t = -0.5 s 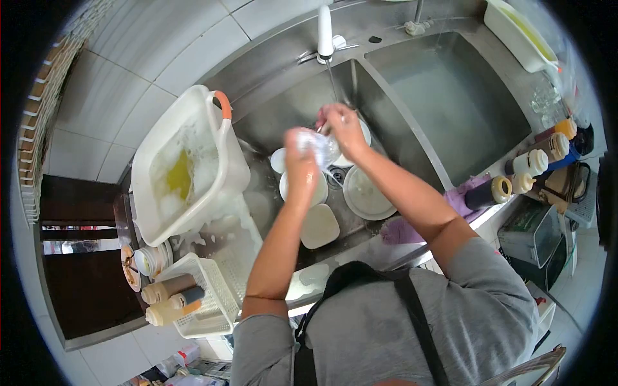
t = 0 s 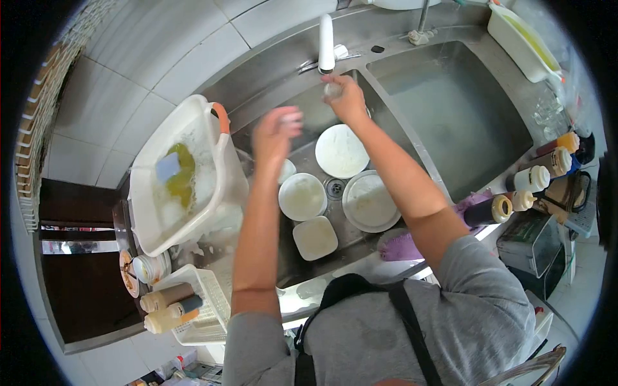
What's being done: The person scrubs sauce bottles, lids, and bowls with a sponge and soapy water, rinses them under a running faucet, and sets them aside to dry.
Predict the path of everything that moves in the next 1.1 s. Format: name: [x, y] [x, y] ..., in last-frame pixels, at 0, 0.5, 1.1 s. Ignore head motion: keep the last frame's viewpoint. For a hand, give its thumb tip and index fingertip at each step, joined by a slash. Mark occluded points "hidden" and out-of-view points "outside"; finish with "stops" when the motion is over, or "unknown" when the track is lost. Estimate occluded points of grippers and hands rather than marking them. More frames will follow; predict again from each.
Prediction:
small clear glass cup: [333, 91] [342, 91] [351, 91]
left hand: [291, 114]/[293, 107] [338, 67]/[340, 79] [341, 76]/[355, 78]
right hand: [323, 99]/[325, 77] [427, 99]/[434, 98] [355, 87]/[350, 78]

